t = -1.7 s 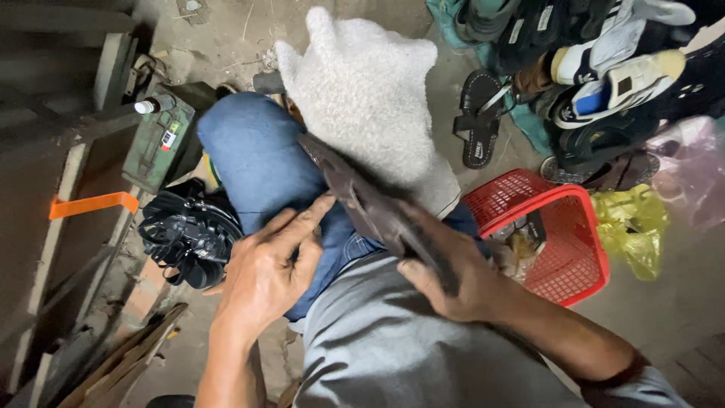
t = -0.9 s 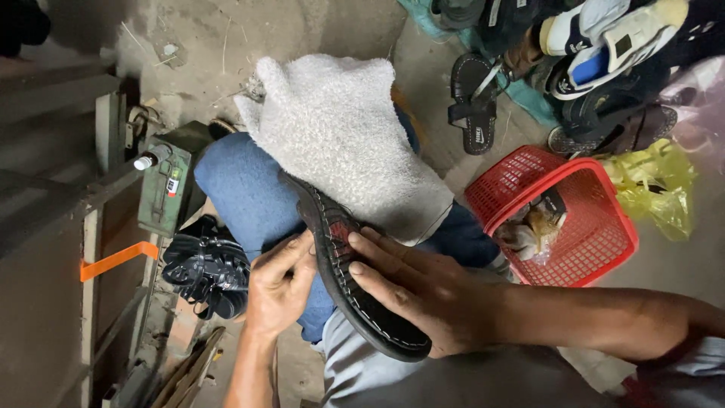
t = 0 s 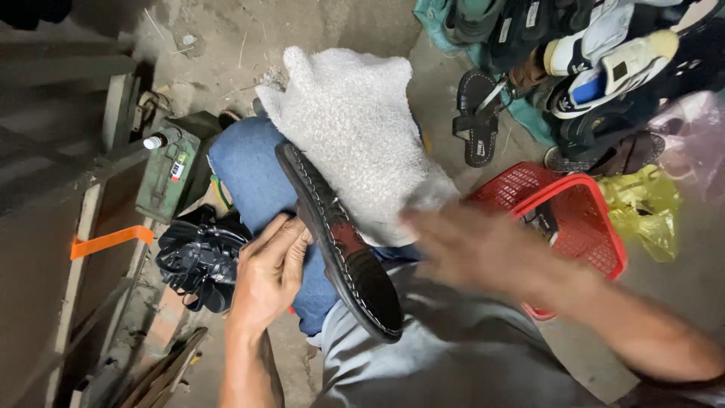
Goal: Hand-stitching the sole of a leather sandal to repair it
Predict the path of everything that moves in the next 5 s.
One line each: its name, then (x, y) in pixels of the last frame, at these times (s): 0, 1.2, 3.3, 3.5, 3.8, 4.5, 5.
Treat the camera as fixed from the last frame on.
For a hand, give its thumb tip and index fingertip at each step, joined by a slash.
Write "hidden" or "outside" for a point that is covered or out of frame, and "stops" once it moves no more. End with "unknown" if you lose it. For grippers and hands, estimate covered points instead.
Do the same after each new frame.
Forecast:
dark brown leather sandal: (340, 240) (339, 228) (309, 210) (351, 273) (354, 229) (357, 234) (339, 233)
stitching awl: hidden hidden hidden (284, 247) (291, 237) (279, 258) (265, 231)
left hand: (305, 234)/(310, 237) (323, 226)/(317, 214) (291, 268)/(281, 277) (317, 251)/(290, 262) (327, 245)/(293, 256) (315, 243)/(289, 262) (297, 214)/(303, 214)
right hand: (423, 272)/(409, 230) (353, 213)/(330, 188) (134, 303)/(109, 270) (273, 241)/(260, 215) (324, 212)/(304, 191) (297, 203)/(302, 199) (295, 230)/(280, 176)

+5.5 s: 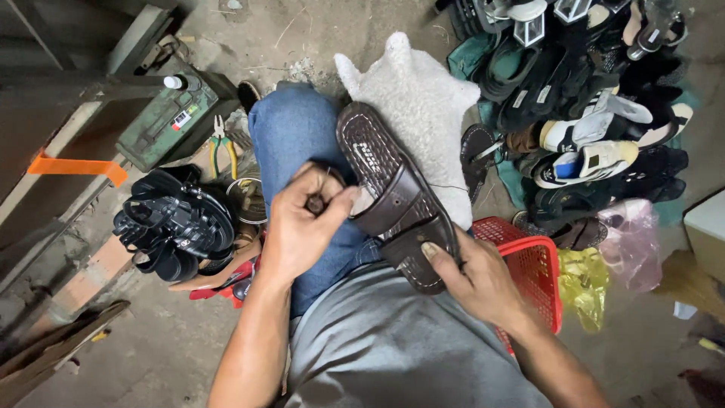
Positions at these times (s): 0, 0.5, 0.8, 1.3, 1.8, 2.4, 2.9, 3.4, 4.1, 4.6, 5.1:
dark brown leather sandal: (397, 198) (408, 203) (412, 208) (383, 218) (383, 218) (383, 218) (383, 218) (411, 199) (432, 183) (435, 182) (440, 186)
stitching awl: (317, 201) (361, 205) (370, 205) (183, 270) (155, 241) (339, 222) (350, 224) (355, 214) (405, 194) (410, 189) (406, 188)
thin black thread: (449, 187) (457, 188) (454, 187) (443, 189) (423, 187) (414, 187) (418, 218) hidden hidden hidden hidden
left hand: (357, 192)/(343, 202) (357, 200)/(371, 194) (367, 205)/(370, 196) (228, 264)/(229, 262) (181, 231)/(175, 239) (343, 217)/(354, 198) (351, 219)/(368, 213) (364, 217)/(368, 186) (390, 229)/(400, 197) (402, 222)/(410, 190) (396, 222)/(409, 191)
right hand: (426, 258)/(432, 259) (446, 253)/(453, 255) (448, 258)/(454, 254) (423, 233)/(411, 192) (483, 202)/(479, 206) (430, 204)/(425, 201) (434, 238)/(450, 262) (470, 248)/(465, 236) (512, 190)/(499, 189) (516, 188)/(504, 190) (510, 216)/(495, 204)

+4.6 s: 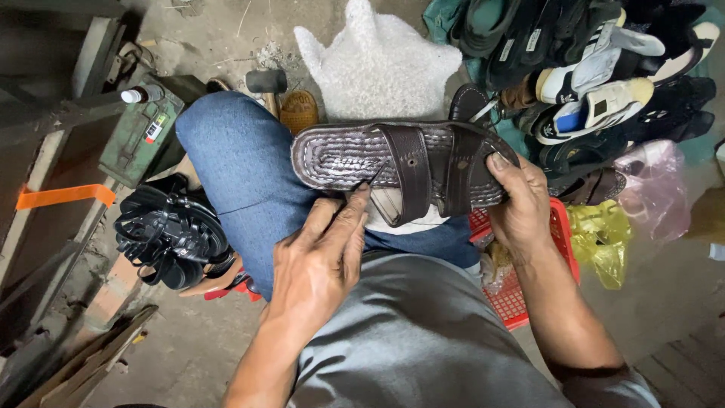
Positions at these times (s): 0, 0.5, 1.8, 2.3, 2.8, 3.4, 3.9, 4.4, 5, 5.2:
dark brown leather sandal: (404, 168) (409, 172) (357, 215) (338, 231) (334, 228) (333, 223) (333, 216) (338, 213) (342, 207) (335, 208)
stitching awl: (365, 187) (361, 185) (289, 225) (348, 184) (342, 195) (342, 191) (343, 187) (345, 184) (284, 215) (240, 235)
left hand: (361, 223)/(364, 189) (356, 223)/(364, 188) (321, 212)/(329, 192) (312, 217)/(314, 211) (314, 218)/(311, 222) (325, 218)/(307, 217) (324, 213)/(308, 213) (331, 210)/(313, 208) (312, 213)/(271, 235) (277, 234)/(236, 250)
right hand: (493, 163)/(482, 166) (488, 196)/(473, 183) (392, 305)/(381, 207) (425, 258)/(421, 170) (370, 198)/(368, 183) (375, 178)/(364, 170) (367, 181)/(359, 172) (366, 187)/(351, 181) (368, 188)/(344, 162) (365, 192)/(341, 172)

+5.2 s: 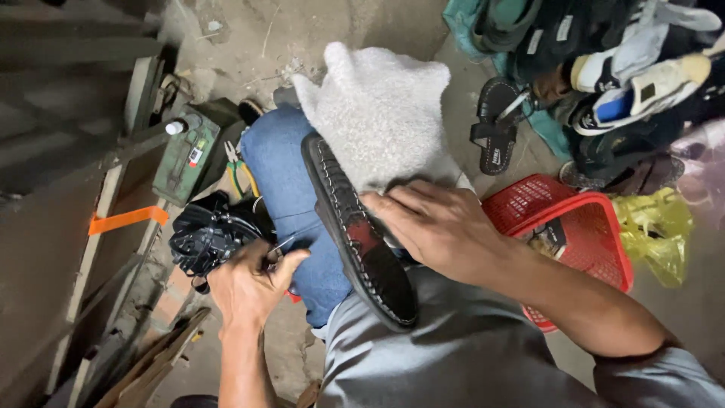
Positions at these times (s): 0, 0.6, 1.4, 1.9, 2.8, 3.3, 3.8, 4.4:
dark brown leather sandal: (357, 230) (345, 240) (374, 254) (359, 223) (384, 207) (383, 216) (376, 224) (376, 224)
stitching awl: (273, 255) (289, 245) (279, 250) (320, 249) (336, 231) (336, 233) (190, 312) (299, 224)
left hand: (306, 252)/(270, 268) (312, 252)/(290, 257) (315, 240)/(294, 205) (348, 238)/(350, 245) (330, 229)/(338, 231) (353, 223)/(355, 220) (225, 300)/(225, 310) (328, 242)/(318, 212)
right hand: (384, 215)/(359, 198) (319, 247)/(300, 210) (318, 215)/(332, 215) (361, 247)/(342, 171) (419, 242)/(428, 240) (409, 257)/(423, 243) (426, 233)/(429, 230) (552, 259)/(563, 292)

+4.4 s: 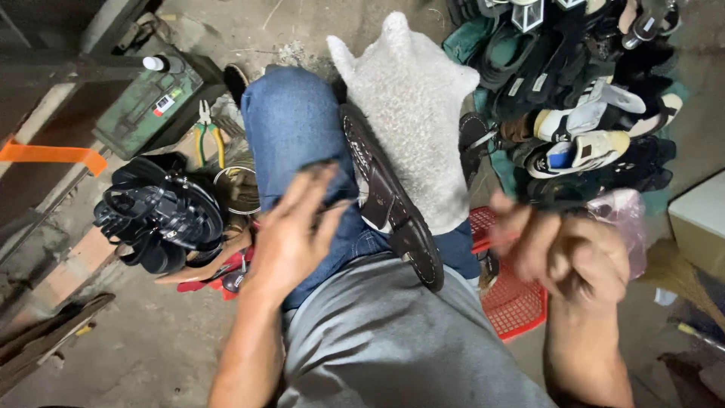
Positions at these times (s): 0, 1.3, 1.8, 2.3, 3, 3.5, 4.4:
dark brown leather sandal: (391, 198) (418, 183) (424, 193) (412, 200) (409, 195) (412, 192) (423, 178)
stitching awl: (312, 181) (362, 194) (388, 219) (324, 239) (320, 202) (350, 225) (377, 158)
left hand: (338, 206)/(333, 173) (348, 232)/(353, 197) (373, 259)/(386, 223) (335, 268)/(347, 212) (332, 220)/(338, 178) (347, 248)/(365, 207) (350, 193)/(370, 173)
right hand: (557, 242)/(559, 274) (481, 213)/(476, 218) (475, 242)/(460, 225) (453, 248)/(442, 224) (449, 248)/(432, 220) (457, 235)/(441, 212) (477, 217)/(465, 209)

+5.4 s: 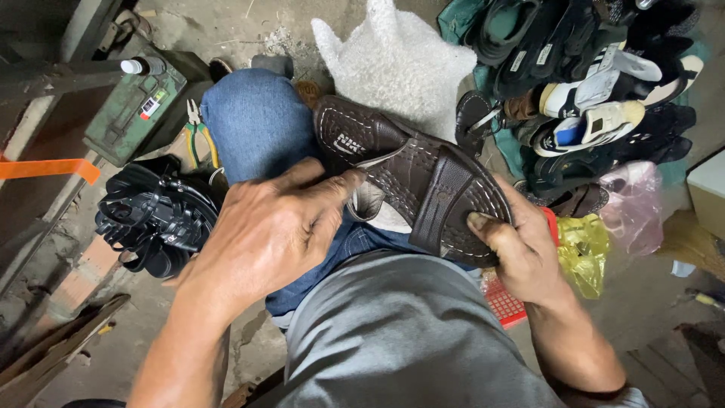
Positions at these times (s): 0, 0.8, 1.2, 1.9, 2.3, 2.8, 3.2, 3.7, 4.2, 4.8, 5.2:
dark brown leather sandal: (412, 181) (392, 185) (386, 185) (317, 213) (330, 213) (337, 203) (337, 197) (339, 200) (344, 238) (340, 237) (336, 250)
stitching awl: (362, 167) (350, 177) (346, 174) (268, 216) (296, 194) (300, 183) (281, 189) (232, 237) (239, 235) (251, 228) (256, 224)
left hand: (337, 208)/(360, 179) (326, 223)/(352, 179) (331, 202)/(359, 173) (289, 209)/(275, 186) (311, 208)/(305, 130) (304, 192)/(305, 131) (301, 189)/(286, 123) (277, 244)/(228, 200) (279, 243)/(236, 191) (267, 247)/(278, 202) (283, 211)/(287, 203)
right hand: (477, 221)/(461, 209) (428, 249)/(413, 187) (416, 264)/(409, 181) (476, 144)/(491, 141) (391, 214)/(393, 216) (364, 183)/(352, 166) (378, 171)/(364, 126) (378, 186)/(356, 174) (278, 217)/(281, 196) (283, 196)/(297, 197) (284, 221)/(291, 200)

